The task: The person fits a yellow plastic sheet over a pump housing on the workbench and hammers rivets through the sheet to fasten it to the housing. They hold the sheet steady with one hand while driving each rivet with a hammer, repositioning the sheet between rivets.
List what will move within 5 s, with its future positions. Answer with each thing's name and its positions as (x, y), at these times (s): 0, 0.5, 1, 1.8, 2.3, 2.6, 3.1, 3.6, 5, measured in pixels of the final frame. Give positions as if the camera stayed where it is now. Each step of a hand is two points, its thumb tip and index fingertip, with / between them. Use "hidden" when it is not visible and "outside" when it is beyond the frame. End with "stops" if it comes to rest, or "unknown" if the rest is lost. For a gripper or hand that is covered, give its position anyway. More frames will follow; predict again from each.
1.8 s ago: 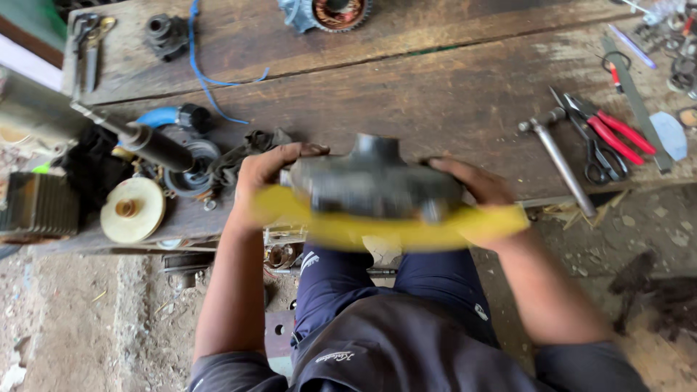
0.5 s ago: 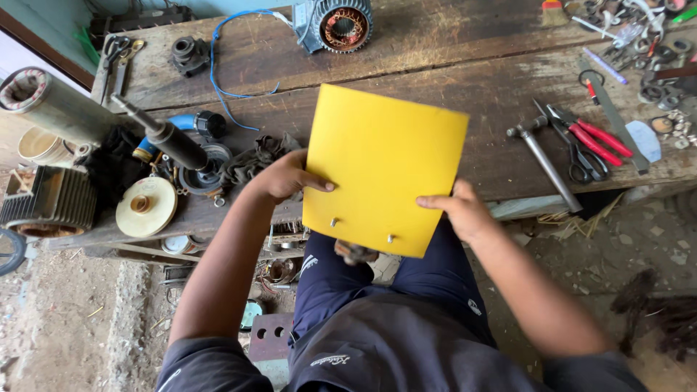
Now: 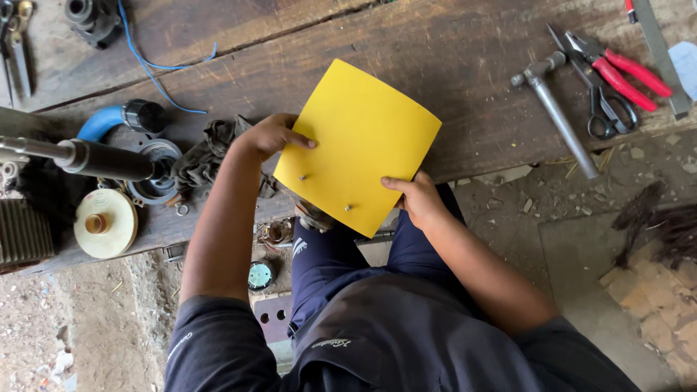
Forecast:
yellow plastic sheet: (357, 146) (360, 170) (375, 152) (358, 123) (349, 132) (342, 132) (341, 135) (342, 148) (342, 148)
dark metal pump housing: (314, 216) (313, 216) hidden hidden hidden (351, 232) (354, 231) (354, 231) hidden
metal ball-peen hammer: (553, 103) (553, 103) (553, 103) (553, 103) (553, 103) (553, 103) (553, 103) (553, 103) (429, 140)
left hand: (313, 147)/(319, 131) (390, 134)/(410, 107) (393, 136)/(417, 110) (379, 172)/(400, 148) (385, 170)/(404, 144) (385, 164)/(391, 133) (388, 167)/(385, 125) (389, 165)/(390, 128) (392, 172)/(385, 140)
right hand: (386, 179)/(382, 172) (375, 176)/(378, 162) (372, 176)/(369, 162) (388, 169)/(384, 157) (410, 137)/(412, 136) (397, 124)/(403, 121) (395, 127)/(410, 105) (413, 131)/(428, 106) (430, 149)/(438, 129)

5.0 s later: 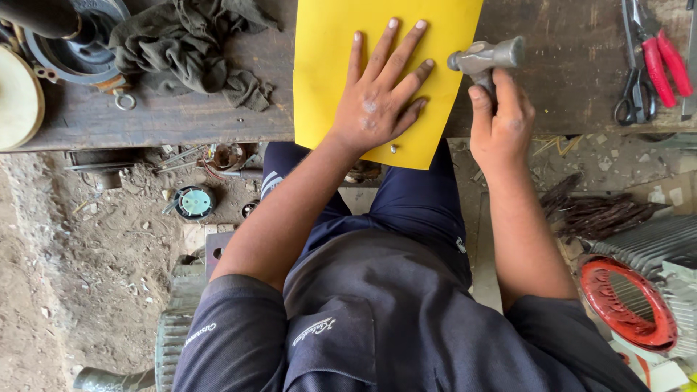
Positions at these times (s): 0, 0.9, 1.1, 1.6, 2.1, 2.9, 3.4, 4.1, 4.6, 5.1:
yellow plastic sheet: (379, 54) (379, 54) (379, 54) (379, 54) (379, 54) (384, 60) (397, 63) (385, 68) (384, 68) (385, 37)
dark metal pump housing: hidden hidden hidden hidden hidden hidden (359, 168) (359, 166) (357, 164) (366, 139)
metal ball-peen hammer: (486, 76) (484, 88) (486, 92) (480, 96) (491, 97) (472, 106) (469, 102) (466, 101) (467, 99) (476, 63)
left hand: (421, 107)/(428, 64) (423, 104)/(436, 68) (423, 106)/(437, 67) (419, 105)/(434, 68) (431, 97)/(439, 74) (426, 100)/(432, 64) (357, 95)/(341, 57) (325, 109)/(303, 79) (328, 106)/(328, 68) (334, 66)/(339, 38)
right hand: (474, 89)/(491, 67) (474, 97)/(489, 79) (476, 100)/(490, 83) (470, 104)/(482, 93) (483, 108)/(492, 89) (439, 108)/(468, 94) (433, 105)/(462, 85) (435, 101)/(462, 86) (436, 99)/(463, 86) (440, 58)/(469, 38)

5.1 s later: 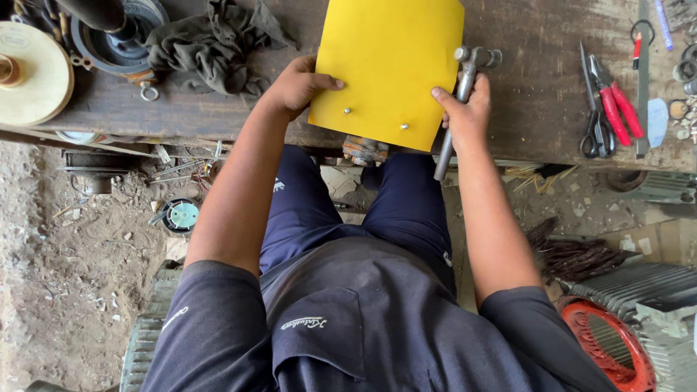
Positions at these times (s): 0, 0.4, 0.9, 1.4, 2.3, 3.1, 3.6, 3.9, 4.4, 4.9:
yellow plastic sheet: (388, 63) (386, 67) (391, 77) stops
metal ball-peen hammer: (464, 89) (459, 102) (451, 118) (421, 122) (411, 119) (410, 119) (410, 125) (407, 125) (408, 124) (412, 119)
left hand: (342, 83)/(347, 63) (339, 97)/(335, 64) (359, 101)/(354, 60) (375, 140)/(385, 96) (380, 139)/(381, 89) (374, 144)/(377, 125) (373, 141)/(365, 109) (376, 141)/(374, 108) (377, 141)/(378, 104) (378, 140)/(378, 103)
right hand: (433, 86)/(458, 72) (432, 107)/(453, 91) (445, 130)/(450, 118) (419, 132)/(424, 113) (410, 127)/(411, 111) (412, 127)/(411, 110) (411, 137)/(410, 120) (409, 132)/(407, 116) (409, 133)/(409, 118) (414, 130)/(415, 111)

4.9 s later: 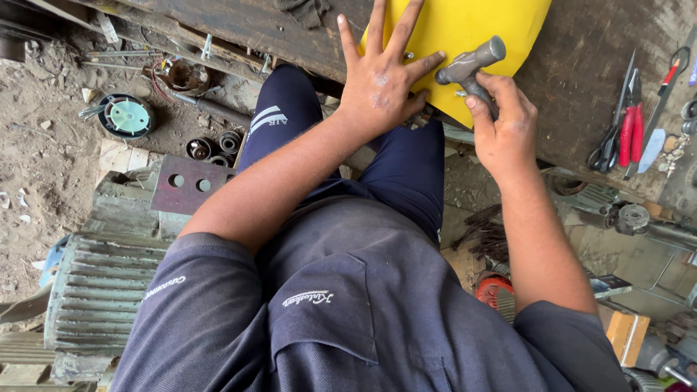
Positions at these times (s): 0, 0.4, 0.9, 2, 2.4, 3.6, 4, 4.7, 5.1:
metal ball-peen hammer: (474, 85) (477, 82) (476, 84) (480, 83) (478, 81) (485, 79) (484, 78) (486, 78) (506, 74)
right hand: (471, 98)/(481, 77) (476, 93)/(484, 73) (475, 97)/(482, 77) (479, 95)/(486, 74) (476, 92)/(484, 72) (482, 90)/(488, 69) (483, 87)/(488, 68) (488, 91)/(494, 70) (497, 90)/(517, 70)

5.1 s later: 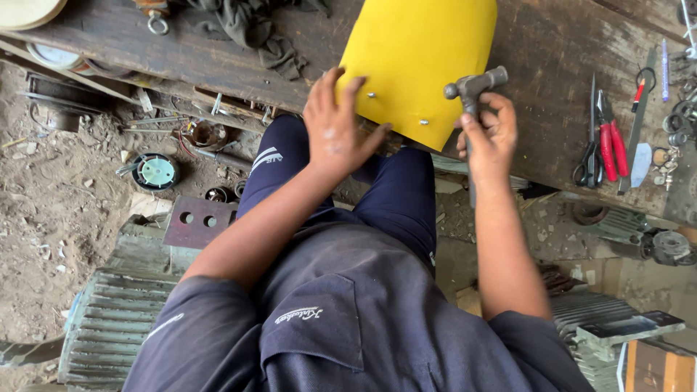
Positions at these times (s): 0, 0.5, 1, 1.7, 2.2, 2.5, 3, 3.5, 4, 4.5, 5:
dark metal pump housing: (388, 142) (377, 138) (335, 84) hidden hidden hidden hidden hidden hidden hidden hidden
metal ball-peen hammer: (472, 105) (465, 114) (461, 126) (430, 106) (432, 96) (434, 97) (439, 101) (459, 94) (442, 105) stops
left hand: (384, 128)/(360, 77) (383, 131)/(372, 146) (341, 82)/(310, 93) (385, 125)/(395, 83) (388, 127)/(398, 79) (391, 125)/(398, 79) (389, 127)/(399, 82) (397, 116)/(404, 67) (409, 121)/(421, 65) (400, 132)/(417, 87) (410, 129)/(426, 75)
right hand: (465, 119)/(481, 100) (458, 126)/(474, 107) (455, 140)/(472, 122) (432, 118)/(437, 96) (432, 108)/(435, 86) (440, 109)/(440, 91) (443, 113)/(443, 94) (458, 106)/(465, 86) (442, 115)/(447, 100) (444, 119)/(447, 103) (446, 119)/(447, 104)

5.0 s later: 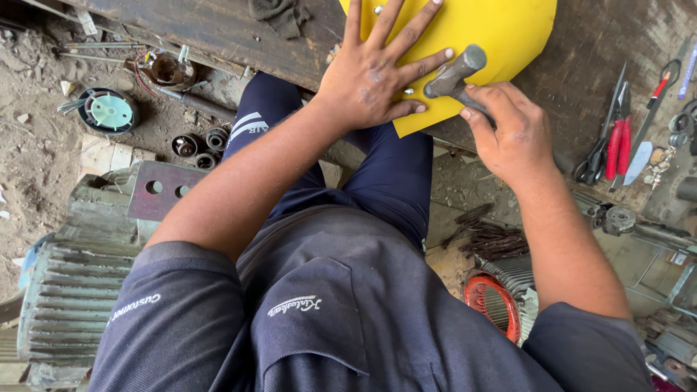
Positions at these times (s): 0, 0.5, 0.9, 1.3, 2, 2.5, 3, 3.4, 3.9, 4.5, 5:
metal ball-peen hammer: (465, 95) (464, 102) (467, 99) (470, 97) (470, 97) (472, 92) (468, 93) (473, 93) (482, 89) (489, 85) (483, 91)
right hand: (467, 109)/(472, 92) (463, 115)/(469, 101) (466, 113)/(473, 97) (471, 111)/(477, 94) (475, 112)/(478, 96) (472, 104)/(478, 87) (470, 106)/(474, 89) (476, 106)/(480, 90) (482, 104)/(490, 86) (488, 99)/(497, 84) (483, 106)/(487, 88)

